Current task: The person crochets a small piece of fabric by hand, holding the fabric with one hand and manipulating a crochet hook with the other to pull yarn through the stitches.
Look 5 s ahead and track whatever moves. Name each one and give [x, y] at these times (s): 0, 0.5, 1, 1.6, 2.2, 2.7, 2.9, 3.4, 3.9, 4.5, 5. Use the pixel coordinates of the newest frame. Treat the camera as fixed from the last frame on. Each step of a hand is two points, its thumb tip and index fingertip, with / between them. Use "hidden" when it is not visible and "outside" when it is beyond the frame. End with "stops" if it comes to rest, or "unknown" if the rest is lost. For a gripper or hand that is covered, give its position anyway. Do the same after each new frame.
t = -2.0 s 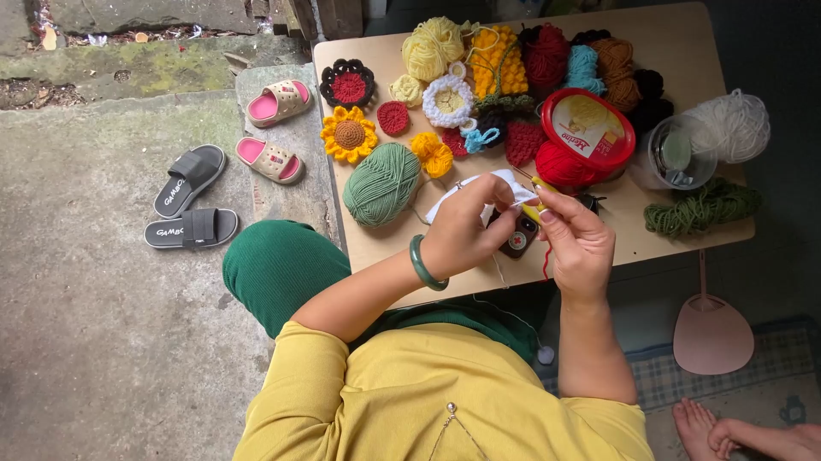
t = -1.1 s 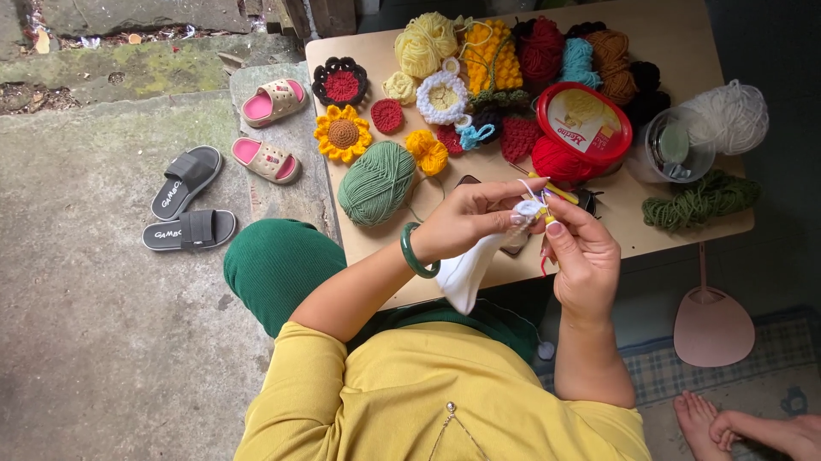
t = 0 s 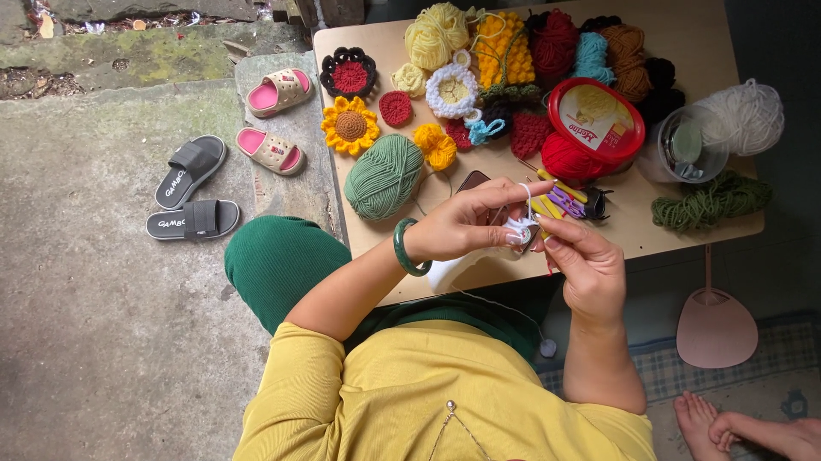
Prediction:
white fabric piece with crocheted edge: [464, 264] [448, 268] [450, 268] [454, 269] [460, 270] [478, 273] [457, 280] [461, 265] [458, 218] [481, 203] [468, 278]
yellow-handled crochet hook: [545, 236] [538, 252] [536, 253] [536, 248] [534, 245] [539, 237] [556, 250] [552, 253] [537, 256] [542, 255] [562, 249]
left hand: [518, 235]/[541, 182] [503, 238]/[537, 210] [507, 240]/[544, 207] [513, 238]/[546, 199] [517, 234]/[547, 196] [522, 231]/[529, 156] [521, 237]/[532, 159] [515, 237]/[532, 169] [522, 243]/[543, 176] [541, 232]/[552, 213] [525, 243]/[542, 171]
right hand: [549, 241]/[544, 218] [550, 258]/[528, 249] [556, 260]/[528, 251] [540, 259]/[520, 241] [538, 252]/[524, 232] [539, 243]/[547, 230] [544, 243]/[546, 235] [552, 256]/[550, 245] [543, 244]/[533, 218] [551, 247]/[557, 221] [559, 250]/[564, 243]

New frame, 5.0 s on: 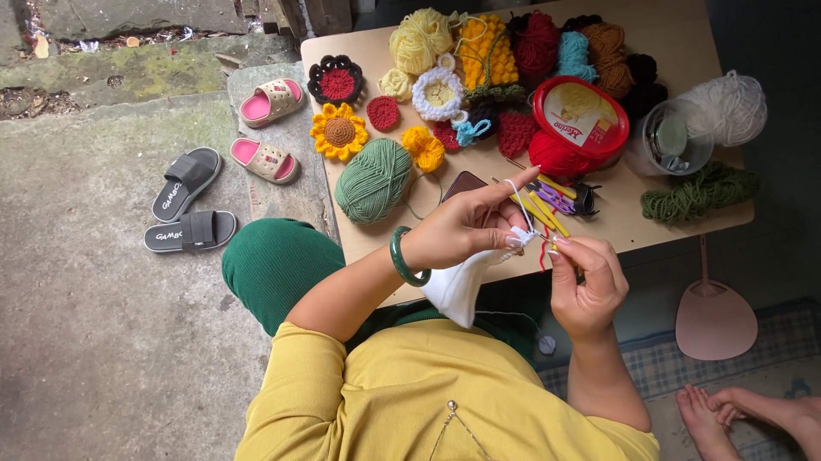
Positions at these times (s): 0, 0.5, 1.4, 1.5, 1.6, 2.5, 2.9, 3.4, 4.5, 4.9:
white fabric piece with crocheted edge: [462, 279] [457, 275] [455, 273] [453, 271] [451, 271] [466, 278] [477, 275] [476, 207] [506, 272] [509, 268]
yellow-handled crochet hook: [554, 248] [561, 248] [559, 251] [559, 253] [558, 257] [550, 255] [551, 253] [570, 262] [550, 244] [542, 248]
left hand: [516, 243]/[531, 171] [512, 238]/[528, 173] [512, 235]/[529, 176] [510, 234]/[528, 177] [510, 235]/[528, 176] [519, 238]/[541, 189] [523, 241]/[545, 196] [518, 239]/[550, 213] [532, 233]/[545, 192] [532, 235]/[535, 190]
right hand: [551, 249]/[556, 242] [555, 250]/[555, 245] [557, 253]/[553, 250] [557, 255]/[553, 252] [555, 259]/[553, 254] [548, 263]/[536, 250] [562, 264]/[539, 246] [566, 266]/[538, 245] [544, 256]/[541, 230] [543, 253]/[546, 232]

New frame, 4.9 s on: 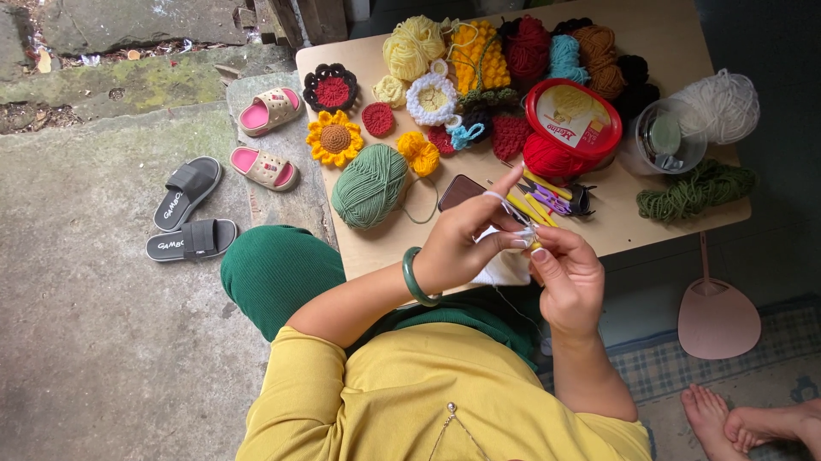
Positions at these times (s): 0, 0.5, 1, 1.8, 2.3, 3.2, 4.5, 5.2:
white fabric piece with crocheted edge: [503, 268] [468, 283] [453, 216] [461, 280] [456, 277] [472, 277] [464, 208] [473, 206]
yellow-handled crochet hook: [538, 247] [541, 250] [532, 250] [553, 242] [550, 256] [543, 252] [561, 254] [545, 247]
left hand: [525, 234]/[526, 189] [512, 246]/[515, 167] [520, 240]/[536, 186] [515, 241]/[521, 168] [507, 240]/[522, 171] [518, 247]/[526, 170] [510, 231]/[533, 194] [510, 229]/[523, 177]
right hand: [539, 251]/[541, 230] [542, 253]/[535, 247] [533, 251]/[522, 225] [550, 244]/[549, 239] [548, 257]/[546, 250] [548, 256]/[537, 234] stops

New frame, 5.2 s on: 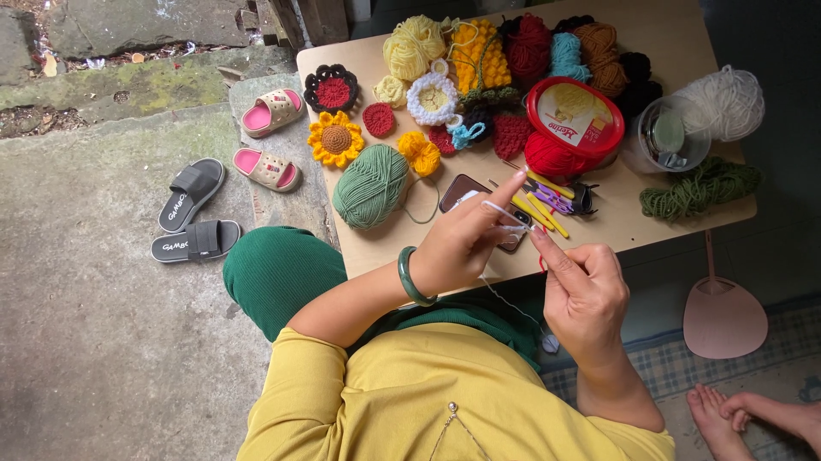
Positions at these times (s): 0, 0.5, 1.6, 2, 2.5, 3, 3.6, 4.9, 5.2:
white fabric piece with crocheted edge: [472, 205] [463, 202] [453, 202] [496, 261] [496, 269] [475, 268] [457, 215] [461, 278] [458, 279]
left hand: [510, 228]/[521, 175] [512, 229]/[521, 172] [506, 224]/[534, 200] [511, 218]/[508, 167] [516, 240]/[502, 155] [507, 238]/[501, 154] [517, 236]/[520, 169] stops
right hand: [549, 257]/[531, 235] [550, 260]/[531, 239] [537, 247]/[526, 225] [530, 246]/[526, 220] [527, 239]/[532, 226] [534, 244]/[531, 237] [539, 246]/[534, 216] [555, 249]/[551, 246] [557, 253]/[554, 247]

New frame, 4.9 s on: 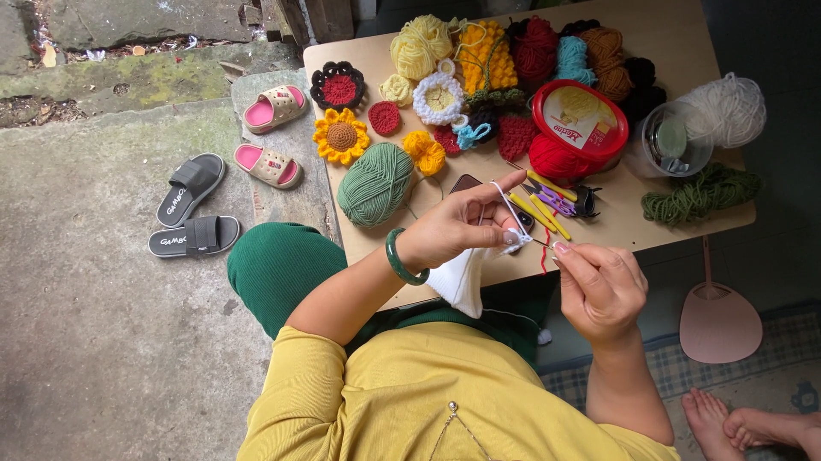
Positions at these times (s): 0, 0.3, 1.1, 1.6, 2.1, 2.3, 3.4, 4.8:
white fabric piece with crocheted edge: [462, 277] [459, 277] [467, 274] [493, 240] [458, 206] [452, 207] [482, 278] [459, 284]
yellow-handled crochet hook: [558, 251] [558, 253] [548, 249] [543, 248] [565, 256] [564, 256] [536, 240] [543, 249]
left hand: [513, 242]/[522, 170] [514, 243]/[526, 173] [517, 244]/[523, 163] [518, 239]/[522, 168] [515, 234]/[526, 184] [514, 231]/[527, 184] [515, 239]/[504, 151] [516, 247]/[519, 170]
right hand: [557, 250]/[552, 247] [558, 254]/[556, 247] [545, 256]/[543, 237] [549, 253]/[530, 238] [562, 258]/[531, 238] [555, 256]/[531, 235] [531, 242]/[529, 228] [541, 246]/[540, 234]

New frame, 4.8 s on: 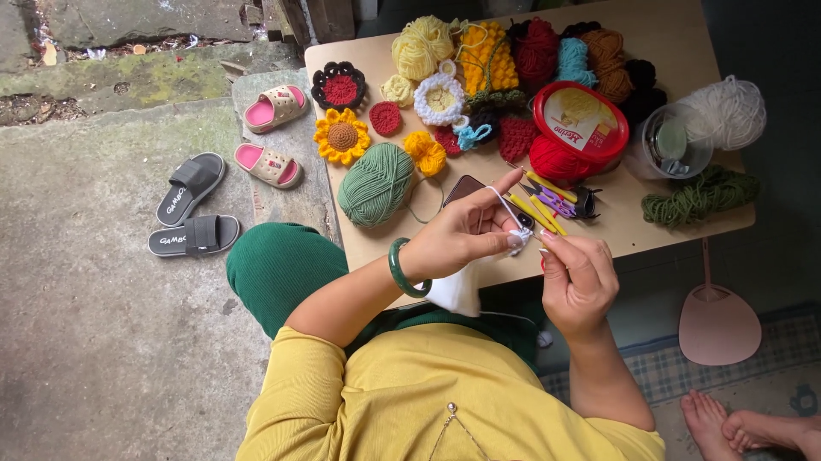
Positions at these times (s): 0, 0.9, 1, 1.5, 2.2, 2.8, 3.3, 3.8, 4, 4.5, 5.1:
white fabric piece with crocheted edge: [459, 284] [470, 274] [475, 275] [478, 231] [459, 211] [455, 203] [489, 235] [468, 282] [468, 273] [448, 220] [452, 290]
yellow-handled crochet hook: [544, 248] [538, 250] [539, 249] [564, 256] [557, 256] [557, 257] [529, 243] [544, 242] [559, 253] [531, 247] [545, 245]
left hand: [517, 247]/[520, 170] [515, 248]/[524, 176] [516, 250]/[524, 179] [514, 243]/[528, 186] [511, 232]/[528, 187] [510, 228]/[531, 191] [516, 229]/[518, 170] [514, 245]/[515, 170] [510, 240]/[515, 172] [506, 243]/[536, 196] [514, 243]/[535, 194]
right hand: [542, 245]/[540, 233] [537, 255]/[530, 237] [537, 253]/[530, 233] [555, 255]/[528, 242] [551, 255]/[526, 234] [546, 254]/[525, 233] [534, 246]/[535, 224] [534, 243]/[534, 236] [538, 245]/[533, 240] [529, 248]/[520, 225] [540, 246]/[544, 236]

